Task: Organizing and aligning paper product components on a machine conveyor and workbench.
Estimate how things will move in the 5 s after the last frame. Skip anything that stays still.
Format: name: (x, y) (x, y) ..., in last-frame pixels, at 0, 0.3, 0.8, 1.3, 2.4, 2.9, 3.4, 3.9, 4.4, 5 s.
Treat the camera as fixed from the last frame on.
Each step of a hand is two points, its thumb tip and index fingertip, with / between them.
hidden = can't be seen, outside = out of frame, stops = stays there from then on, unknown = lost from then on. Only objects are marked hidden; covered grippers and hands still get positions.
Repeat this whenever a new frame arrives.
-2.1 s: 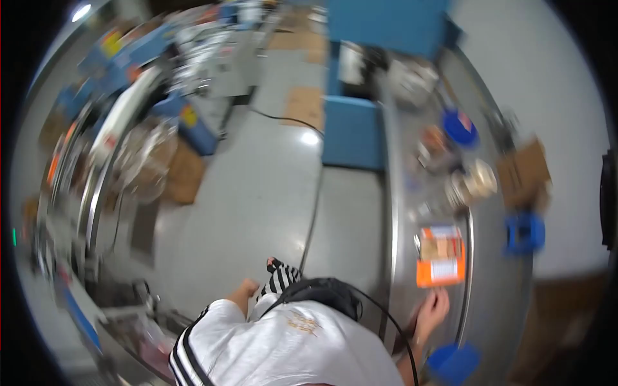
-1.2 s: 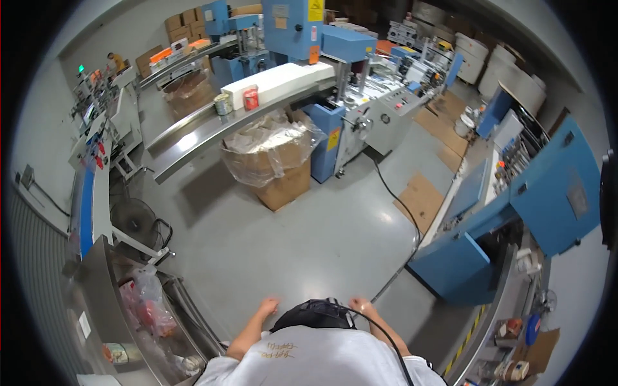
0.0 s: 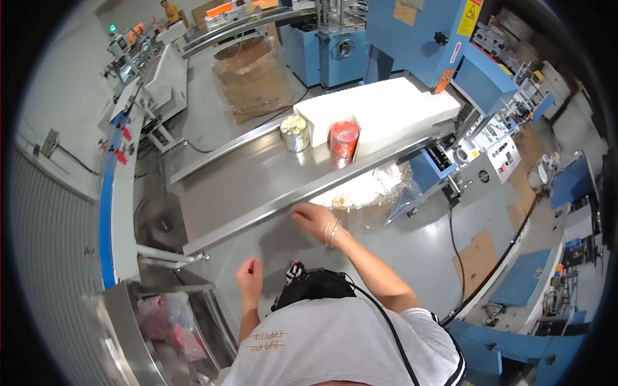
red can: (344, 139) (346, 134) (344, 139) (343, 134) (328, 149) (344, 149) (338, 146) stops
can with pale yellow top: (295, 133) (295, 133) (295, 133) (295, 133) (295, 133) (295, 133) (295, 133) (302, 158) (306, 167) (306, 167)
left hand: (258, 259)/(258, 259) (263, 185)/(263, 183) (273, 187)/(272, 185) (332, 163)/(328, 147) (334, 168)/(331, 144) (351, 166)/(346, 142) (328, 148)/(314, 130) (308, 172)/(299, 146) (292, 122)/(302, 134) (301, 113)/(299, 122)
right hand: (298, 216)/(297, 209) (325, 148)/(331, 132) (331, 162)/(330, 145) (342, 149)/(346, 132) (363, 159)/(354, 136) (365, 158)/(357, 139) (331, 131)/(329, 115) (310, 138)/(302, 126) (309, 151)/(300, 128) (397, 94)/(397, 95)

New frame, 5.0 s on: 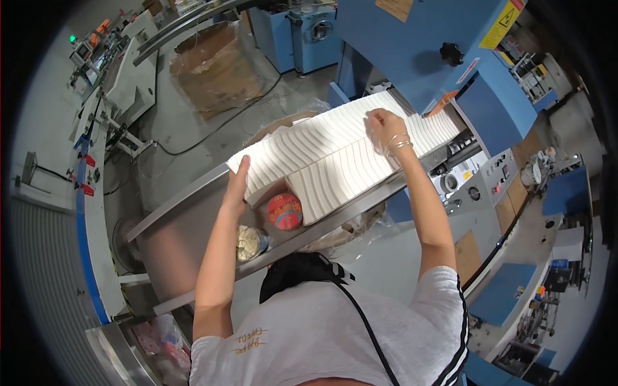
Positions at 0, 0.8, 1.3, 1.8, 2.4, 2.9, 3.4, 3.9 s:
long stack of white napkins: (311, 141) (304, 146) (303, 145) (303, 146) (303, 144) (304, 146) (304, 144) (274, 160)
left hand: (242, 157)/(246, 159) (226, 164)/(241, 167) (226, 165)/(241, 168) (226, 166)/(241, 169) (230, 165)/(241, 168) (233, 162)/(243, 166) (241, 160)/(251, 159) (213, 174)/(223, 172)
right hand: (371, 118)/(372, 117) (367, 103)/(370, 103) (367, 101)/(370, 102) (371, 101)/(372, 100) (367, 108)/(369, 108) (358, 108)/(369, 110) (352, 116)/(371, 115) (318, 128)/(337, 127)

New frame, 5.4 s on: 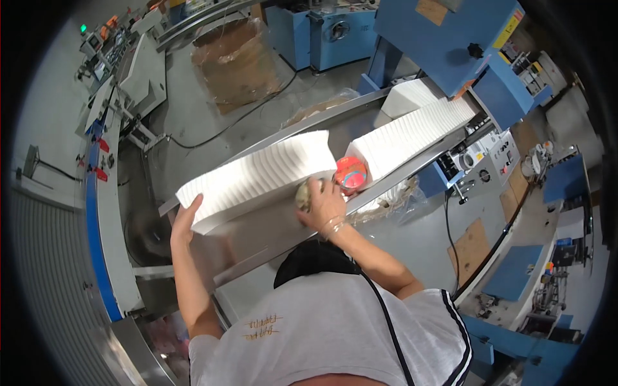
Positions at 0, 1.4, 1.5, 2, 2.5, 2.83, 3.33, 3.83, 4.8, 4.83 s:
can with pale yellow top: (308, 196) (375, 111) (375, 111) (375, 111) (375, 111) (375, 111) hidden hidden hidden hidden
long stack of white napkins: (259, 177) (245, 186) (239, 192) (241, 207) (239, 210) (239, 210) (139, 256) (142, 359) (150, 378) (152, 377)
left hand: (200, 197)/(194, 191) (198, 201)/(196, 194) (194, 205)/(192, 197) (194, 234)/(192, 221) (192, 229)/(199, 222) (200, 236)/(207, 227) (135, 276)/(130, 268) outside/(157, 384) (121, 335)/(114, 350) (122, 336)/(115, 348)
right hand: (298, 212)/(313, 180) (292, 154)/(314, 145) (281, 162)/(303, 150) (300, 159)/(304, 168) (288, 186)/(291, 181) (290, 193)/(294, 183) (183, 197)/(184, 173) (128, 326)/(123, 328) (118, 335)/(125, 337) (119, 334)/(126, 337)

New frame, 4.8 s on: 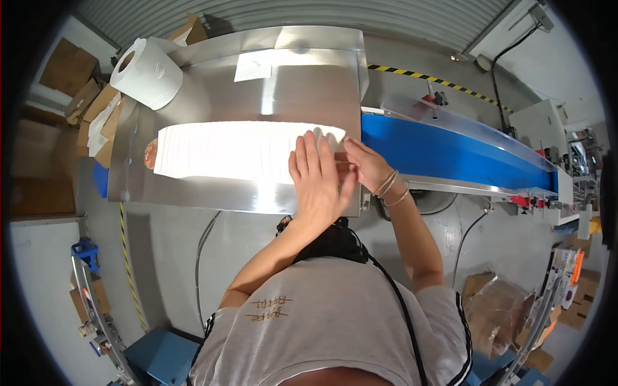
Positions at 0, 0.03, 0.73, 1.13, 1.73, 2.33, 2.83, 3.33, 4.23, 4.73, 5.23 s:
long stack of white napkins: (249, 151) (247, 152) (221, 152) stops
small white napkin bundle: hidden hidden (359, 146) (397, 143) (478, 154) (478, 154) (478, 154) (478, 154) hidden hidden hidden
small white napkin bundle: hidden hidden hidden hidden (340, 151) (451, 146) (451, 146) (451, 146) (451, 146) hidden hidden
small white napkin bundle: hidden hidden hidden hidden hidden (324, 144) (404, 143) (540, 166) stops
small white napkin bundle: hidden hidden hidden hidden hidden hidden hidden (334, 147) (468, 152) stops
small white napkin bundle: hidden hidden hidden hidden hidden hidden hidden hidden (384, 134) (538, 157) (538, 157)
small white napkin bundle: hidden hidden hidden hidden hidden hidden hidden hidden hidden (302, 142) (384, 141)
left hand: (346, 179)/(324, 140) (343, 173)/(325, 138) (323, 171)/(332, 150) (315, 166)/(311, 145) (319, 167)/(315, 146) (308, 166)/(311, 152) (303, 164)/(302, 146) (306, 165)/(306, 146) (291, 164)/(286, 142) (285, 165)/(289, 150) (278, 163)/(274, 143)
right hand: (346, 143)/(334, 140) (346, 142)/(334, 140) (344, 155)/(337, 135) (401, 130)/(407, 137) (339, 155)/(333, 135) (367, 145)/(368, 122) (408, 132)/(415, 135) (328, 154)/(325, 135) (333, 142)/(331, 127) (368, 140)/(374, 117) (391, 132)/(395, 136)

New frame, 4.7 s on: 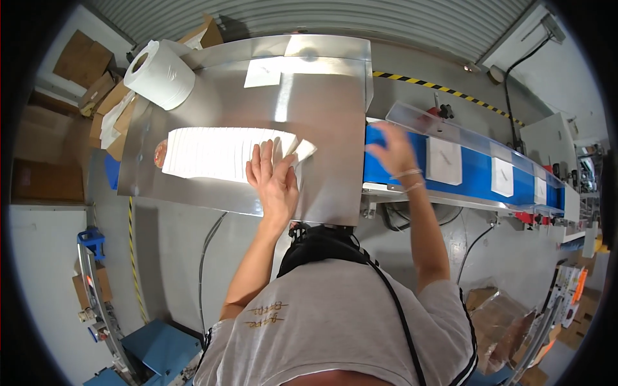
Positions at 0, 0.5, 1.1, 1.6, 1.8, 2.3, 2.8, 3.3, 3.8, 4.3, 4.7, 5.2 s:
small white napkin bundle: (304, 151) (385, 153) (510, 175) (510, 175) (510, 175) (510, 175) (510, 175) hidden hidden hidden hidden hidden
small white napkin bundle: hidden hidden (304, 144) (417, 155) (518, 180) (518, 180) (518, 180) (518, 180) (518, 180) hidden hidden hidden
small white napkin bundle: hidden hidden hidden hidden (291, 153) (388, 151) (524, 183) (524, 183) (524, 183) (524, 183) (524, 183) hidden
small white napkin bundle: hidden hidden hidden hidden hidden hidden (262, 139) (404, 155) (522, 183) stops
small white napkin bundle: hidden hidden hidden hidden hidden hidden hidden hidden (273, 150) (414, 155) (461, 166) (461, 166)
small white napkin bundle: hidden hidden hidden hidden hidden hidden hidden hidden hidden hidden (206, 146) (403, 151)
left hand: (287, 172)/(291, 158) (280, 170)/(276, 151) (282, 170)/(275, 149) (273, 172)/(274, 155) (273, 173)/(277, 159) (266, 168)/(262, 151) (272, 169)/(268, 149) (261, 169)/(259, 152) (262, 168)/(253, 146) (252, 169)/(252, 151) (256, 167)/(251, 148) (245, 165)/(243, 149)
right hand: (370, 151)/(377, 128) (395, 143)/(399, 147) (308, 158)/(304, 137) (412, 146)/(427, 137) (325, 157)/(323, 133) (400, 147)/(405, 149) (293, 156)/(288, 139) (414, 148)/(426, 147) (292, 153)/(291, 137) (417, 145)/(432, 137) (281, 157)/(274, 136) (415, 147)/(431, 147)

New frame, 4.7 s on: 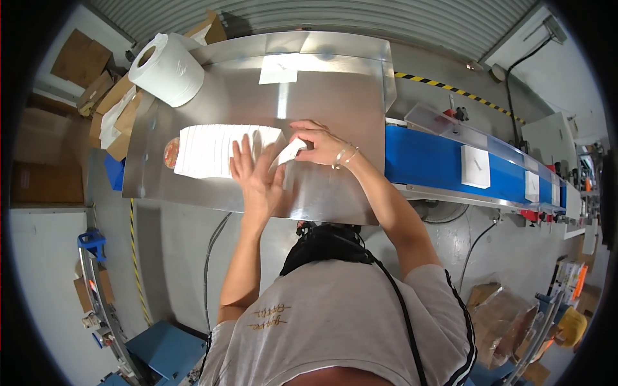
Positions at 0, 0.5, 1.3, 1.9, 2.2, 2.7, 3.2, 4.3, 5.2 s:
long stack of white napkins: (228, 151) (228, 151) (228, 151) (228, 151) (228, 151) (228, 151) (224, 156) (302, 168) (302, 168)
can with orange patterned top: (172, 153) (172, 153) (172, 153) (172, 153) (172, 153) (172, 153) (179, 157) (246, 169) (246, 169)
small white napkin bundle: (291, 152) (419, 151) (532, 173) (532, 173) (532, 173) (532, 173) hidden hidden hidden
small white napkin bundle: hidden hidden (368, 147) (488, 157) (488, 157) (488, 157) (488, 157) hidden hidden
small white napkin bundle: hidden hidden hidden (273, 145) (341, 150) (448, 157) (448, 157) (448, 157) hidden
left hand: (274, 167)/(269, 147) (262, 166)/(260, 149) (255, 163)/(252, 146) (265, 166)/(263, 148) (251, 164)/(242, 146) (256, 167)/(245, 147) (176, 149)/(179, 144) (347, 189)/(347, 169) (336, 182)/(335, 165)
right hand: (298, 157)/(290, 135) (426, 146)/(441, 145) (384, 141)/(387, 142) (287, 151)/(280, 130) (353, 138)/(355, 138) (334, 141)/(336, 121) (266, 150)/(270, 130) (365, 171)/(363, 148) (441, 146)/(451, 138)

